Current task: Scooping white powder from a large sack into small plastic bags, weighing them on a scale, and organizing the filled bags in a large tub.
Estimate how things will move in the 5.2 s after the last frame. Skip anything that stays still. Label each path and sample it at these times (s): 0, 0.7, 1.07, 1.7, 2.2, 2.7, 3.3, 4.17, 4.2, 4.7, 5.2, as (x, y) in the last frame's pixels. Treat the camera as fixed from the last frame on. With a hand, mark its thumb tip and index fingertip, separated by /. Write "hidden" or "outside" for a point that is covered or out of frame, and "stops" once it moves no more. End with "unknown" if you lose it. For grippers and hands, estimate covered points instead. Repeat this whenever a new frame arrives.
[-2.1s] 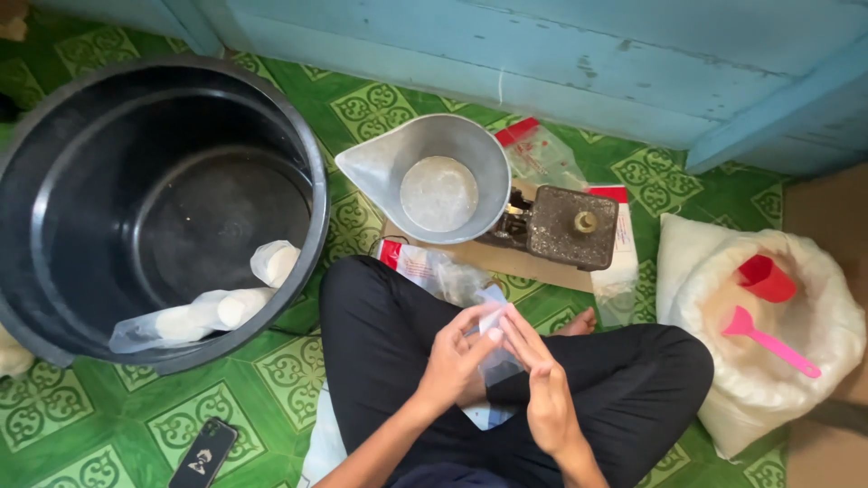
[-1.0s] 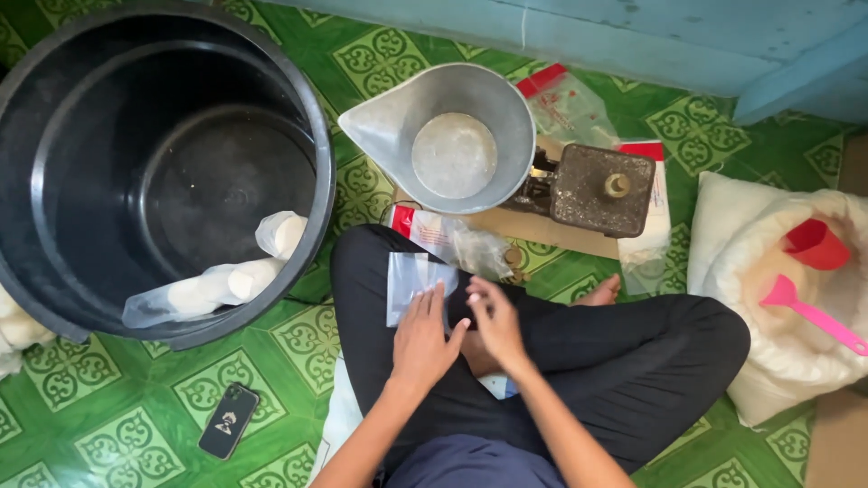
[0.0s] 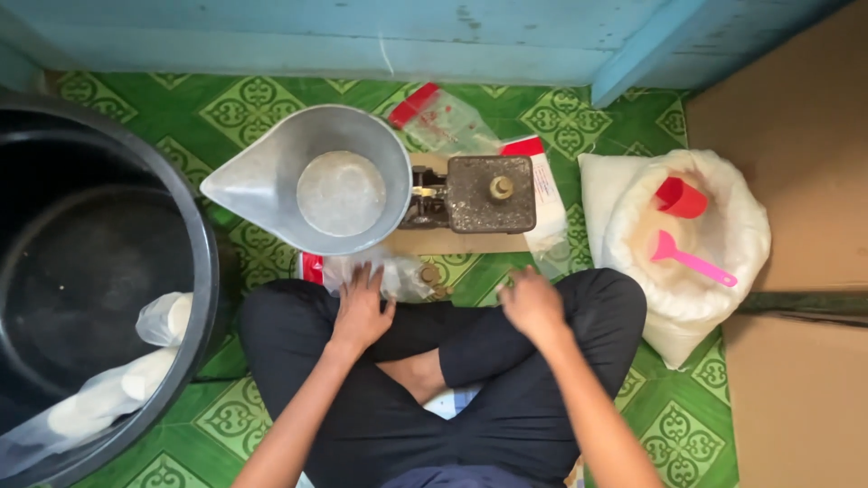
opened crumpled bag packet with red stripe: (387, 275) (387, 275) (387, 275) (403, 277) (431, 275) (432, 277) (410, 273) (372, 267) (369, 268) (373, 266) (375, 247)
left hand: (392, 301)/(381, 268) (392, 315)/(383, 294) (411, 361)/(405, 318) (354, 269)/(354, 271) (377, 278)/(369, 267) (409, 309)/(395, 270) (403, 310)/(407, 275) (400, 300)/(401, 268) (400, 298)/(400, 268) (404, 293)/(404, 270) (397, 266)/(393, 253)
right hand: (504, 289)/(510, 280) (530, 282)/(538, 282) (429, 291)/(440, 257) (427, 269)/(434, 263) (466, 271)/(486, 269) (479, 270)/(487, 268) (459, 273)/(462, 269) (400, 276)/(412, 255) (403, 276)/(414, 257) (414, 289)/(420, 270) (657, 324)/(653, 303)

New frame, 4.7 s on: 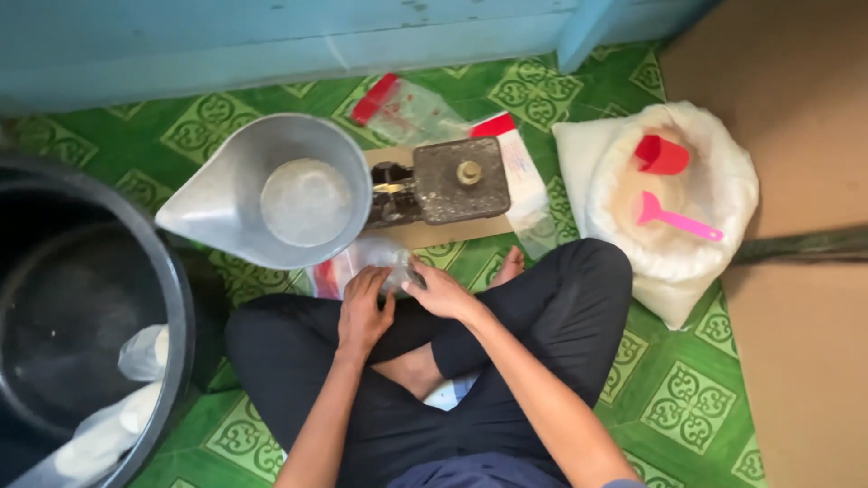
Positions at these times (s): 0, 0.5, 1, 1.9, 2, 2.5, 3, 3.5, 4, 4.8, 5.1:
opened crumpled bag packet with red stripe: (361, 267) (360, 248) (365, 273) stops
full red and white pack of plastic bags: hidden hidden (578, 253) (578, 253) (572, 248) (642, 307) (614, 331) (458, 347) (436, 359) (475, 332) (479, 330)
left hand: (393, 291)/(391, 268) (383, 265)/(377, 253) (395, 269)/(394, 265) (368, 286)/(370, 280) (368, 288)/(369, 282) (400, 287)/(405, 280) (573, 374)/(564, 314) (456, 392)/(447, 352) (450, 428)/(452, 408) (429, 399)/(423, 382) (430, 407)/(428, 394)
right hand: (403, 287)/(408, 266) (649, 293)/(644, 272) (639, 314)/(635, 297) (547, 269)/(577, 239) (542, 265)/(568, 238) (681, 312)/(659, 298) (663, 343)/(639, 317) (537, 322)/(534, 275) (490, 370)/(461, 355) (525, 387)/(500, 369) (533, 395)/(507, 373)

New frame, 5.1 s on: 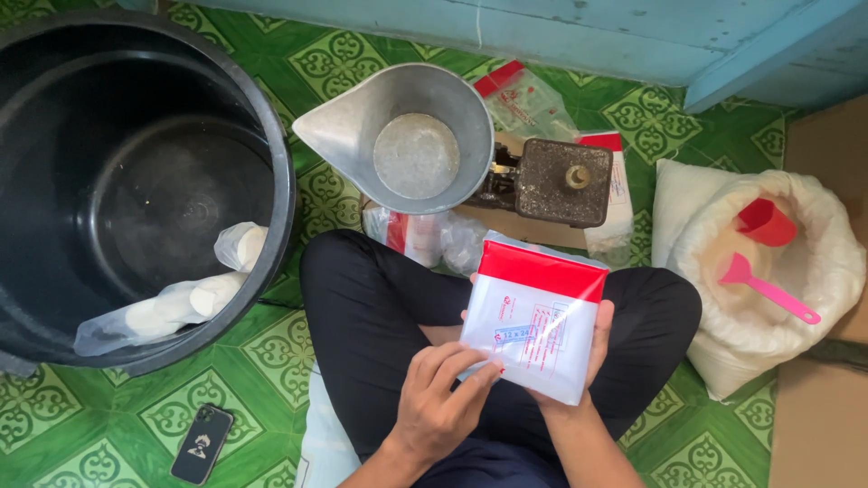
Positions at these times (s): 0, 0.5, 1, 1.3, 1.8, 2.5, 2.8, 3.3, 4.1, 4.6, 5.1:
full red and white pack of plastic bags: (533, 319) (546, 325) (549, 325) (547, 326) (542, 331) (504, 343) (513, 349) (509, 347) (502, 341) (503, 338) (512, 332)
left hand: (492, 374)/(497, 360) (511, 378)/(500, 368) (503, 382)/(500, 371) (514, 387)/(499, 381) (512, 385)/(495, 385) (463, 358)/(463, 352) (467, 363)/(469, 360) (461, 361)/(471, 359) (468, 350)/(465, 348) (466, 346)/(467, 341) (476, 346)/(475, 332)
right hand: (555, 398)/(534, 370) (566, 402)/(544, 371) (581, 384)/(558, 348) (585, 382)/(555, 331) (613, 351)/(575, 287) (589, 334)/(555, 282) (538, 329)/(555, 274) (537, 322)/(555, 270) (542, 313)/(547, 266) (543, 308)/(548, 263) (556, 303)/(560, 260)

